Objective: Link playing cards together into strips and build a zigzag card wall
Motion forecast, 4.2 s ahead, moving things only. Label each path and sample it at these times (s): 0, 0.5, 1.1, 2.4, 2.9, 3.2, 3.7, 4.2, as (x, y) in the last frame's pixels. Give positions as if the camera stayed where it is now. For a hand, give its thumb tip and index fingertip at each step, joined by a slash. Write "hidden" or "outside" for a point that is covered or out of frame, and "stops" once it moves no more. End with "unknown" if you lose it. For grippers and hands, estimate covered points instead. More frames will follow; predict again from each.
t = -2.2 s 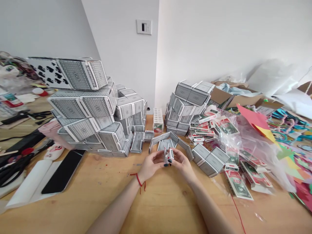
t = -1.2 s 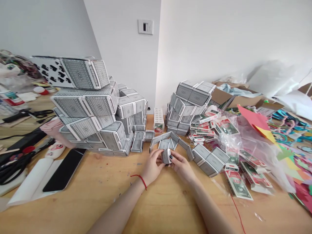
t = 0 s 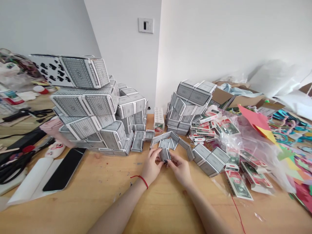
folded grey-backed playing card: (164, 155) (164, 156) (163, 159) (163, 145) stops
red and green playing card box: (159, 127) (159, 127) (159, 127) (159, 127) (159, 127) (158, 125) (158, 124) (162, 119)
left hand: (162, 162)/(163, 150) (162, 162)/(164, 151) (163, 159)/(163, 154) (159, 154)/(158, 165) (160, 154)/(160, 165) (160, 154)/(161, 166) (161, 155)/(161, 166) (162, 156)/(162, 164)
right hand: (167, 161)/(167, 152) (168, 162)/(166, 154) (165, 164)/(166, 162) (171, 147)/(168, 143) (164, 131)/(160, 131) (163, 129)/(158, 124) (162, 126)/(160, 126) (166, 116)/(168, 117)

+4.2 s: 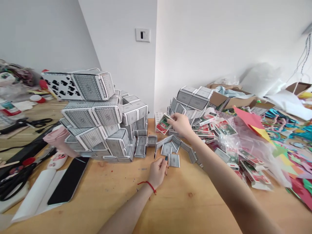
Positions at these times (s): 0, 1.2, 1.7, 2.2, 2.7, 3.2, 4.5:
red and green playing card box: (164, 124) (177, 161) (176, 162) (176, 163) (176, 165) (176, 165) (180, 161)
left hand: (166, 160)/(167, 168) (170, 164)/(167, 153) (171, 167)/(169, 153) (169, 165)/(168, 152) (169, 165)/(170, 153) (169, 164)/(172, 159) (177, 171)/(177, 165)
right hand: (168, 121)/(170, 121) (181, 159)/(181, 163) (180, 166)/(177, 159) (176, 169)/(172, 159) (175, 170)/(170, 158) (175, 170)/(170, 159) (182, 158)/(183, 150)

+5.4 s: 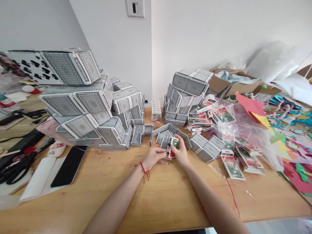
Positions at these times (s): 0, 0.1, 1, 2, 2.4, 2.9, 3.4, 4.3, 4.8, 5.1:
left hand: (169, 155)/(171, 152) (169, 155)/(170, 152) (168, 155)/(170, 153) (168, 155)/(170, 152) (171, 158)/(172, 150) (170, 158)/(173, 149) (172, 159)/(174, 150) (174, 162)/(170, 151) (169, 156)/(168, 150) (162, 151)/(164, 149)
right hand: (171, 145)/(175, 136) (171, 145)/(174, 136) (169, 145)/(172, 137) (172, 145)/(172, 138) (174, 146)/(175, 141) (174, 148)/(174, 141) (173, 148)/(174, 140) (167, 147)/(169, 142) (171, 144)/(174, 142) (174, 144)/(176, 142)

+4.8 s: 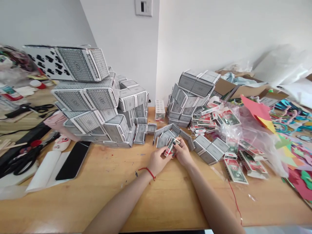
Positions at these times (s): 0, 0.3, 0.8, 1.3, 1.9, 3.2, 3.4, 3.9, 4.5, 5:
red and green playing card box: (171, 148) (172, 147) (172, 148) (176, 142) (176, 147) (177, 152) stops
left hand: (172, 155)/(171, 150) (165, 150)/(167, 148) (163, 149)/(165, 149) (166, 153)/(168, 155) (160, 153)/(160, 153) (172, 160)/(168, 154) (171, 160)/(168, 156) (173, 161)/(168, 156) (170, 155)/(168, 158) (171, 157)/(168, 159)
right hand: (175, 144)/(177, 142) (178, 144)/(179, 142) (174, 145)/(174, 149) (181, 141)/(179, 139) (180, 142)/(178, 136) (180, 146)/(176, 139) (180, 146)/(176, 139) (179, 147)/(175, 140) stops

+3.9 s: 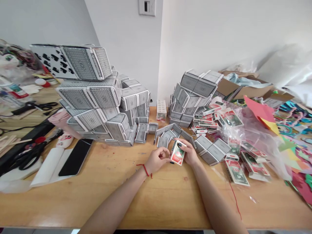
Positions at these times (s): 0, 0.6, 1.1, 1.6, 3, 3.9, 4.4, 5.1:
red and green playing card box: (177, 153) (177, 153) (178, 154) (178, 153) (177, 151) (178, 146) (176, 148) (174, 151)
clear plastic wrapper piece: hidden hidden hidden hidden (170, 157) (188, 176) (198, 144) (218, 123)
left hand: (173, 161)/(169, 155) (170, 155)/(169, 157) (171, 156)/(168, 159) (170, 158)/(168, 160) (170, 158)/(169, 160) (182, 183)/(176, 185) (196, 147)/(194, 153) (218, 123)/(215, 128)
right hand: (180, 147)/(176, 140) (180, 147)/(176, 141) (178, 147)/(175, 142) (177, 145)/(175, 143) (177, 142)/(179, 144) (181, 139)/(182, 141) (177, 138)/(175, 137) (177, 141)/(175, 137)

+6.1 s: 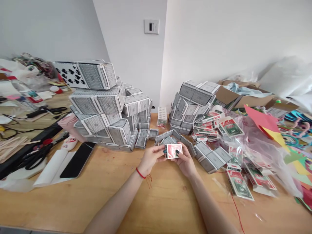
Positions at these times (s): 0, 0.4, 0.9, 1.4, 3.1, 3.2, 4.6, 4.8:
red and green playing card box: (174, 151) (173, 152) (174, 153) (173, 153) (171, 158) (169, 156) (171, 156) (172, 158)
left hand: (167, 151)/(167, 147) (167, 152)/(168, 147) (168, 154)/(168, 150) (171, 157)/(171, 151) (169, 160)/(170, 157) (168, 158)/(169, 156) (165, 156)/(167, 153) (165, 157)/(166, 154)
right hand: (179, 153)/(179, 144) (178, 152)/(178, 143) (178, 153)/(178, 145) (177, 153)/(179, 144) (176, 152)/(167, 154) (176, 153)/(167, 156) (178, 152)/(173, 151) (178, 155)/(175, 153)

